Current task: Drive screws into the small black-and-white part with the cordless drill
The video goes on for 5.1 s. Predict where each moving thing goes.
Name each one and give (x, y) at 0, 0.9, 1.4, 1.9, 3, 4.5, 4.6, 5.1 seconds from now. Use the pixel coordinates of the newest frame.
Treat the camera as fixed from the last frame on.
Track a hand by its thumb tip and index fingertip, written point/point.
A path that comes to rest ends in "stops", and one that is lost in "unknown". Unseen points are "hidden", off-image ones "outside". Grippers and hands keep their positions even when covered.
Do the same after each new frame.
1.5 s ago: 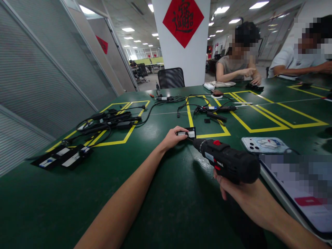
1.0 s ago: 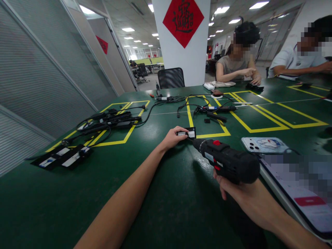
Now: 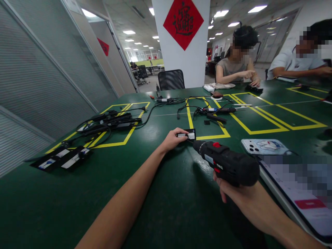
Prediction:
right hand: (218, 178)/(218, 188) (218, 178)/(223, 194) (218, 178)/(222, 192) (219, 177)/(219, 187) (217, 178)/(225, 197) (219, 177)/(222, 192) (219, 177)/(221, 190) (218, 178)/(225, 197)

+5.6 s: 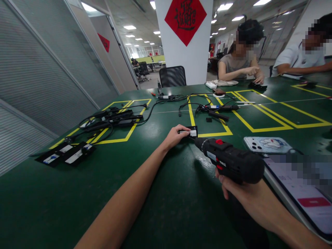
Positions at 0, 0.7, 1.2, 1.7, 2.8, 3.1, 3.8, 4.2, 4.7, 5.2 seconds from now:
right hand: (221, 174)/(229, 195) (221, 174)/(229, 194) (221, 174)/(229, 193) (221, 175)/(229, 194) (221, 175)/(223, 189) (221, 173)/(226, 192) (219, 173)/(217, 181) (219, 173)/(226, 192) stops

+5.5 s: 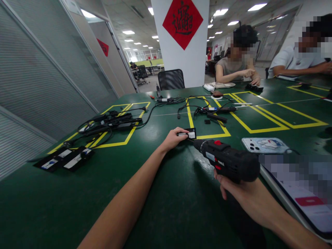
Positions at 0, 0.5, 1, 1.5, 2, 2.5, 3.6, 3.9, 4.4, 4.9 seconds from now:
black and red cordless drill: (229, 163) (229, 162) (229, 162) (229, 162) (228, 162) (228, 163) (229, 162) (229, 162) (228, 162) (238, 171)
right hand: (218, 175)/(226, 196) (218, 175)/(224, 195) (218, 176)/(225, 195) (219, 175)/(226, 195) (218, 175)/(220, 187) (219, 175)/(221, 189) (219, 176)/(224, 192) (218, 176)/(223, 192) (219, 175)/(216, 184) (233, 185)/(227, 170)

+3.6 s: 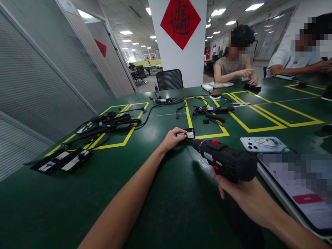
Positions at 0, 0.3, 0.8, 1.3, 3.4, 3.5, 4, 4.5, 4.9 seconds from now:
black and red cordless drill: (227, 162) (226, 162) (226, 162) (236, 169) (202, 189) stops
right hand: (217, 176)/(222, 191) (217, 175)/(221, 191) (217, 175)/(215, 184) (231, 185)/(225, 169) (190, 145)/(183, 137) (187, 132)/(184, 129) (191, 136)/(186, 131) (190, 130)/(186, 127) (188, 133)/(184, 133)

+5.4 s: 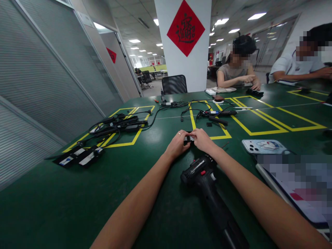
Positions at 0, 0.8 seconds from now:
left hand: (188, 143)/(191, 136) (190, 139)/(190, 129)
right hand: (194, 136)/(188, 136) (190, 133)/(186, 129)

